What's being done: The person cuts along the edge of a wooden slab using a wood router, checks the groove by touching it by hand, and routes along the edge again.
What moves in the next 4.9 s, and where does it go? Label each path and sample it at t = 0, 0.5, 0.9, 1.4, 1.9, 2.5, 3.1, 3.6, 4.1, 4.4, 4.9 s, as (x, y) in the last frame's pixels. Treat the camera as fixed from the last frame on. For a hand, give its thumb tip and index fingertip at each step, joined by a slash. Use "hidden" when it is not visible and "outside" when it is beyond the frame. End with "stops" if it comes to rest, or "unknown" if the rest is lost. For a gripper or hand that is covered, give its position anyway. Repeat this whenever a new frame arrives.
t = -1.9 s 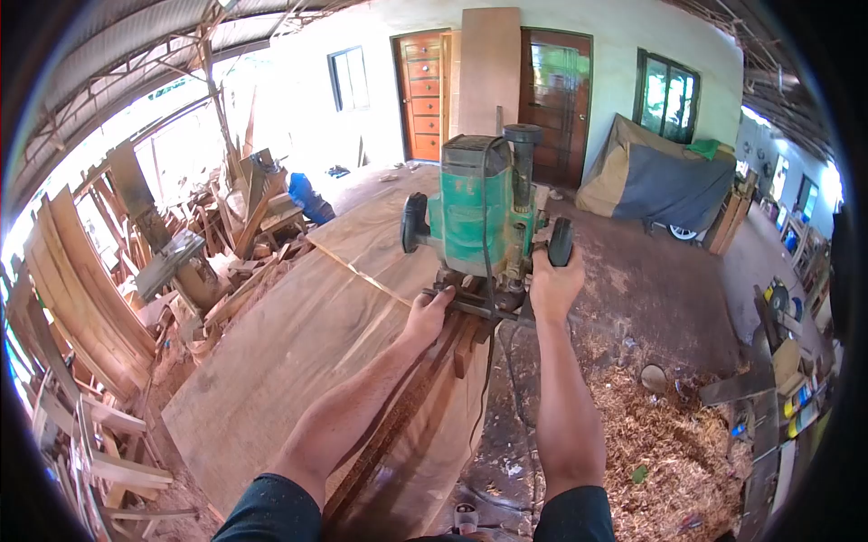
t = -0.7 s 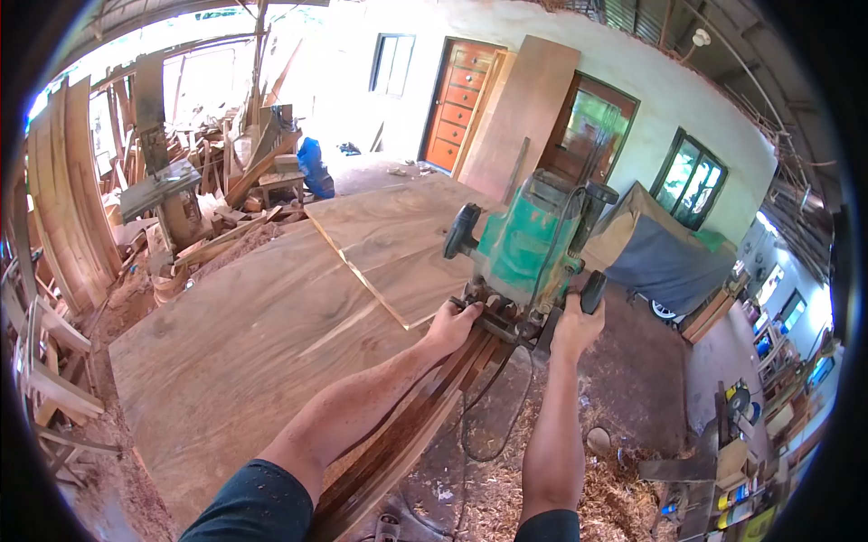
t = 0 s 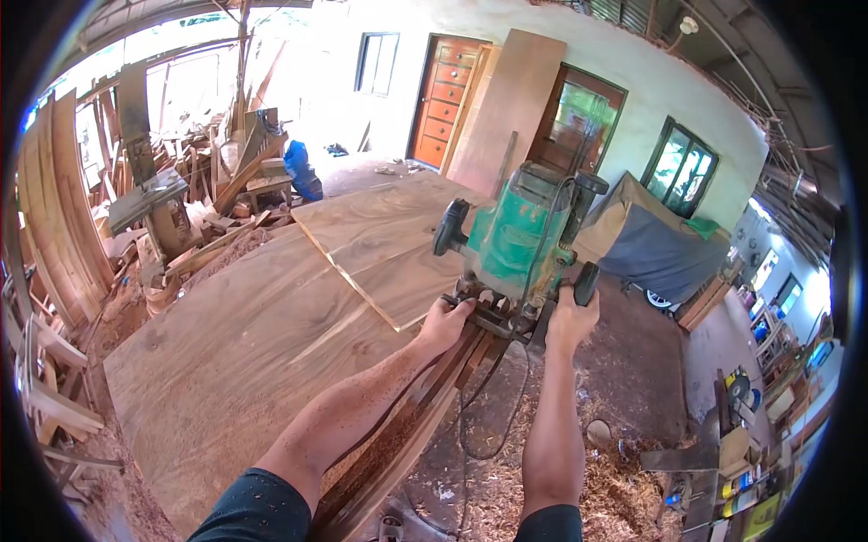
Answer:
green wood router: (517, 247) (518, 245) (519, 245) (536, 242) (526, 295) (523, 302) (520, 302) (523, 301) (522, 303) (525, 298) (517, 306)
left hand: (471, 301)/(470, 312) (474, 298)/(474, 309) (427, 238)/(414, 224) (479, 210)/(469, 204) (461, 265)/(449, 252) (455, 267)/(446, 254) stops
right hand: (569, 283)/(574, 285) (570, 282)/(574, 284) (571, 281)/(575, 284) (594, 280)/(595, 282) (589, 336)/(594, 340) (585, 342)/(588, 343) (598, 341)/(596, 331) (612, 340)/(599, 315) (620, 334)/(598, 315) (666, 248)/(651, 227) (619, 224)/(631, 225)

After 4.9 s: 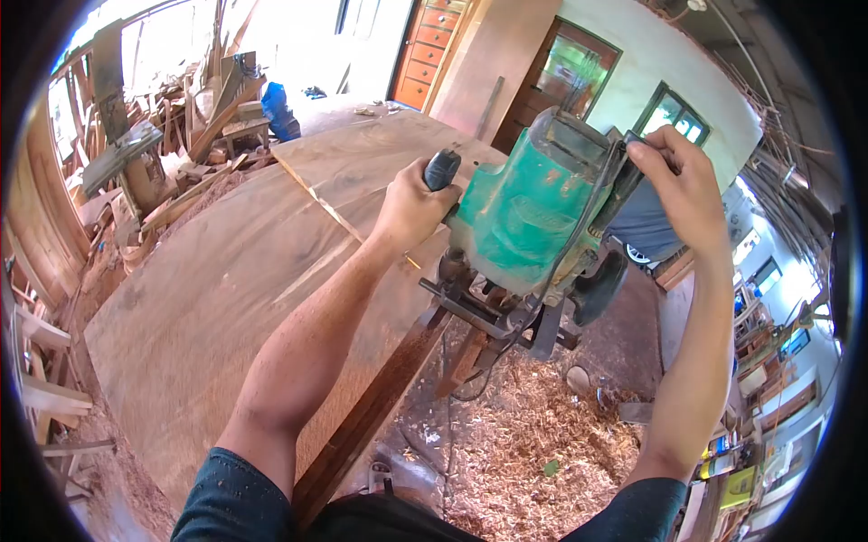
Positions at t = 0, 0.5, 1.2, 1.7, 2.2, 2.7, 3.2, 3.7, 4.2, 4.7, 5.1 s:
green wood router: (523, 228) (526, 227) (532, 221) (542, 225) (536, 222) (528, 222) (528, 223) (527, 227) (528, 232) (527, 229) (530, 225)
right hand: (633, 153)/(643, 158) (629, 151)/(647, 150) (620, 144)/(641, 155) (635, 154)/(647, 163) (637, 153)/(627, 154) (645, 146)/(628, 147) (639, 149)/(635, 146) (633, 140)/(647, 146) (649, 147)/(636, 133) (644, 147)/(638, 139) (651, 141)/(637, 143)

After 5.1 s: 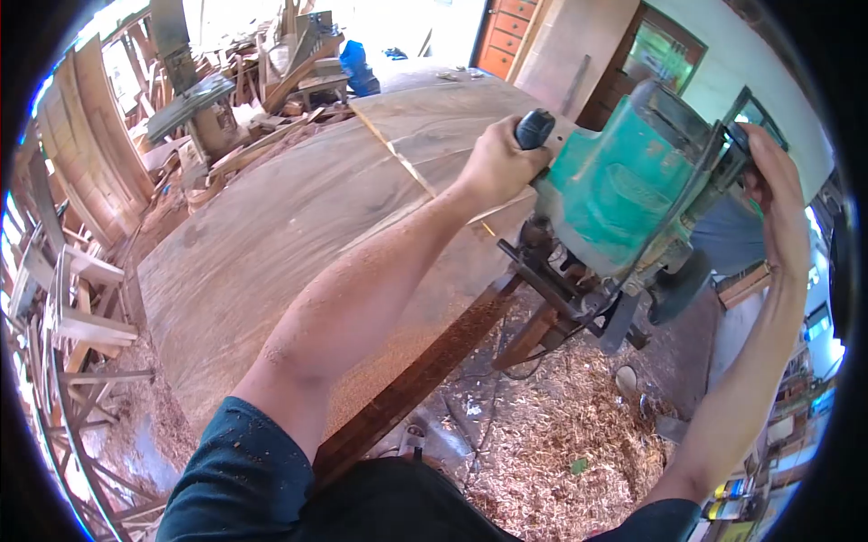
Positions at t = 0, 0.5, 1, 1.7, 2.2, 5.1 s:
left hand: (547, 150)/(535, 138) (551, 153)/(534, 142) (550, 153)/(538, 142) (548, 156)/(540, 142) (513, 301)/(502, 278) unknown
right hand: (750, 136)/(735, 136) (730, 128)/(735, 140) (739, 135)/(740, 158) (664, 280)/(688, 268) (679, 268)/(708, 252) unknown

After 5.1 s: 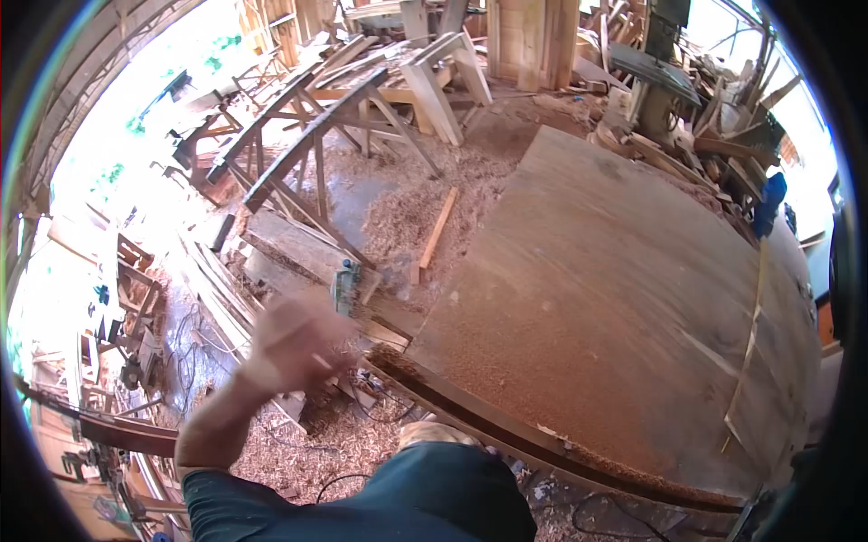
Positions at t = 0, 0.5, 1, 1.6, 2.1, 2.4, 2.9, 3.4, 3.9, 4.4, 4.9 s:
green wood router: hidden hidden hidden hidden hidden hidden outside (507, 527) (537, 508) (532, 513) (553, 505)

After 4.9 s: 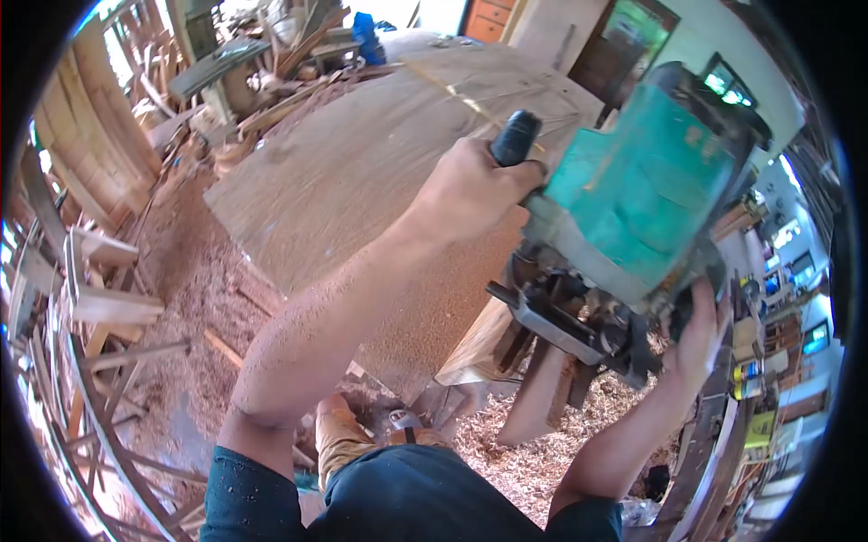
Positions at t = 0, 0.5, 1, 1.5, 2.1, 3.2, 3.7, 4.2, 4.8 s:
green wood router: (627, 220) (621, 213) (616, 214) (623, 212) (628, 217) (608, 240) (613, 240) (614, 233) (600, 236)
left hand: (533, 173)/(507, 194) (540, 159)/(517, 172) (527, 164)/(506, 169) (533, 162)/(512, 170) (532, 167)/(509, 172) (513, 188)/(495, 188) (513, 187)/(495, 190) (526, 174)/(509, 170) (505, 308)/(501, 277)
right hand: (701, 269)/(708, 257) (712, 263)/(688, 272) (710, 264)/(684, 274) (710, 271)/(683, 272) (710, 277)/(690, 276) (698, 309)/(684, 300) (701, 310)/(685, 299) (670, 302)/(671, 301) (665, 308)/(673, 301)

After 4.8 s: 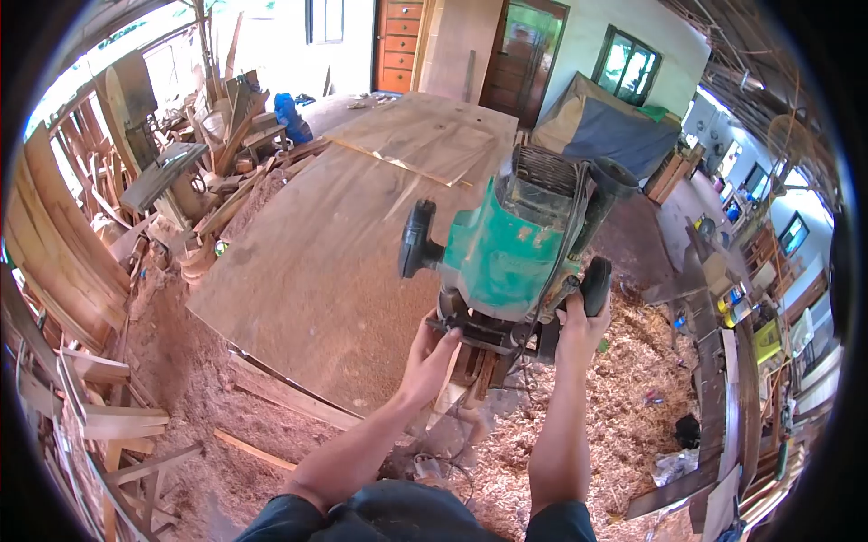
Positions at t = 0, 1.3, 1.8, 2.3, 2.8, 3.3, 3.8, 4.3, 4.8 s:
green wood router: (507, 255) (503, 261) (511, 242) (507, 247) (502, 274) (502, 277) (502, 282) (502, 286) (500, 298)
left hand: (455, 329)/(448, 308) (458, 328)/(451, 318) (465, 306)/(460, 302) (462, 314)/(458, 311) (450, 345)/(446, 336) (421, 336)/(422, 306) (369, 288)/(386, 280) (395, 238)/(414, 260) (391, 250)/(407, 273)
right hand: (574, 287)/(584, 279) (574, 295)/(581, 286) (574, 276)/(580, 271) (573, 283)/(579, 276) (570, 313)/(579, 300) (571, 318)/(579, 305) (572, 319)/(582, 303) (599, 315)/(582, 310) (597, 327)/(583, 322)

